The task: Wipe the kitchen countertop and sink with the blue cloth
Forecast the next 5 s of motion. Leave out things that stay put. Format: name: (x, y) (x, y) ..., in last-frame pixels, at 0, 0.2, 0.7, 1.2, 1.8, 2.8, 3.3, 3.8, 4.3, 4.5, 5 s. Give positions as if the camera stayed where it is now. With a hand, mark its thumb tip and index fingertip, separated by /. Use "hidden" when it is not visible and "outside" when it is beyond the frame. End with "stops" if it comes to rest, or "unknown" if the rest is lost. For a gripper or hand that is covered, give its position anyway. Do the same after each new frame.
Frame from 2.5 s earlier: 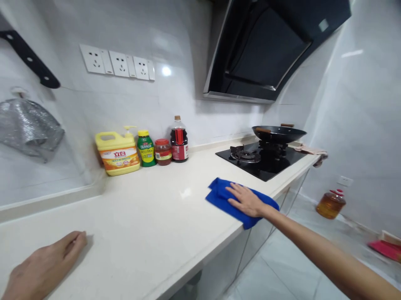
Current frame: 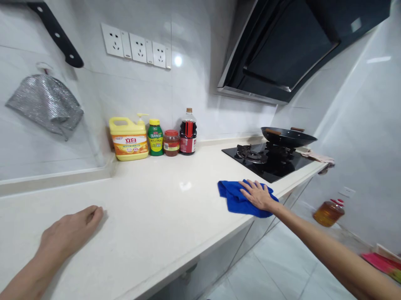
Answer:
blue cloth: (247, 198) (245, 184) (218, 166) (169, 183) (166, 231) (67, 210) outside (136, 197) (185, 242) (158, 244) (140, 240)
left hand: (100, 209)/(98, 213) (100, 209)/(98, 217) (99, 214)/(94, 228) (99, 211)/(96, 223) (84, 252)/(91, 249) unknown
right hand: (241, 191)/(239, 182) (237, 176)/(239, 172) (210, 160)/(213, 157) (156, 178)/(161, 171) (148, 253)/(141, 226) (36, 222)/(45, 207) outside (124, 204)/(118, 196) (175, 258)/(160, 241) (141, 260)/(128, 243) (117, 257)/(111, 239)

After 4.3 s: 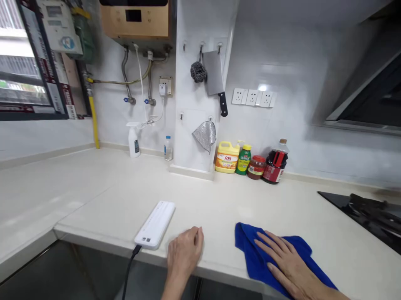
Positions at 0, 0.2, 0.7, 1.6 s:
blue cloth: (279, 259) (253, 243) (239, 231) (239, 229)
white power bank: (155, 223) (155, 223) (157, 224) (108, 204)
left hand: (198, 230)/(198, 240) (189, 230)/(191, 235) (160, 228)/(150, 214) (113, 203)/(104, 193)
right hand: (267, 267)/(254, 242) (241, 246)/(231, 227) (227, 232)/(221, 218) (227, 230)/(220, 216)

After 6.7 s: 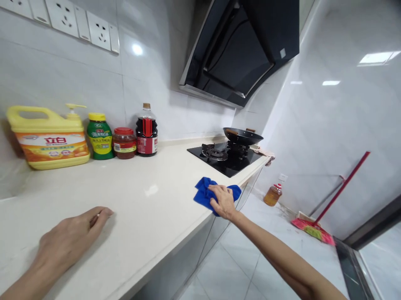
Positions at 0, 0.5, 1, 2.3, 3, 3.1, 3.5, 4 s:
blue cloth: (216, 195) (128, 264) (182, 222) (51, 216) (73, 235) (69, 230) (58, 211) (71, 189)
left hand: (109, 209)/(106, 215) (95, 215)/(96, 219) outside/(3, 266) outside outside outside outside outside
right hand: (212, 199)/(208, 188) (110, 289)/(118, 247) (169, 230)/(163, 211) (0, 237)/(13, 213) (32, 248)/(37, 226) (29, 245)/(36, 222) (17, 218)/(32, 199) (29, 195)/(40, 182)

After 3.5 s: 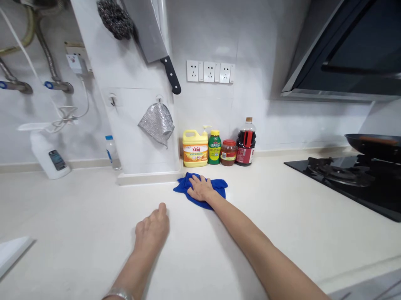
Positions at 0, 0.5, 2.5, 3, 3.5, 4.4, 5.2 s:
blue cloth: (200, 191) (202, 178) (234, 236) (233, 235) (236, 234) (231, 231) (322, 213)
right hand: (188, 189)/(190, 179) (188, 177)/(189, 170) (221, 242)/(208, 222) (222, 243)/(208, 223) (219, 241)/(208, 222) (221, 238)/(208, 219) (300, 201)/(297, 192)

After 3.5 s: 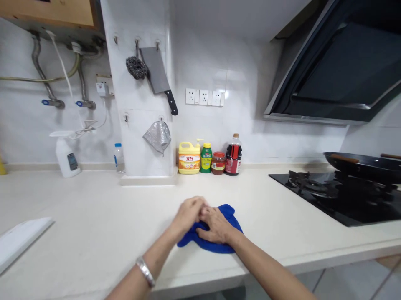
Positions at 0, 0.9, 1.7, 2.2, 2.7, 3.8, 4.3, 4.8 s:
blue cloth: (212, 228) (207, 225) (290, 218) (263, 205) (211, 203) (274, 236) (299, 228) (232, 202)
left hand: (203, 202)/(206, 211) (166, 202)/(167, 209) (164, 204)/(164, 210) (172, 203)/(171, 210) (170, 203)/(170, 211) (169, 204)/(170, 212) (171, 204)/(171, 209) (173, 203)/(172, 209)
right hand: (197, 232)/(191, 217) (199, 230)/(191, 215) (273, 207)/(273, 200) (248, 194)/(255, 193) (199, 201)/(202, 191) (264, 236)/(253, 220) (277, 213)/(279, 205) (218, 196)/(223, 189)

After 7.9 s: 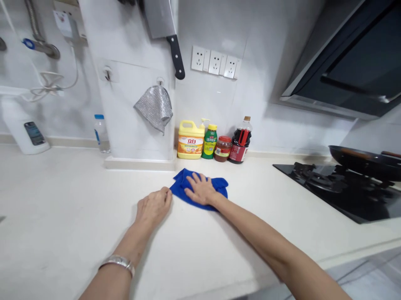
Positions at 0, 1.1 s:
blue cloth: (199, 190) (195, 210)
left hand: (169, 191)/(169, 196) (181, 205)/(178, 204)
right hand: (183, 191)/(186, 178) (218, 193)/(212, 192)

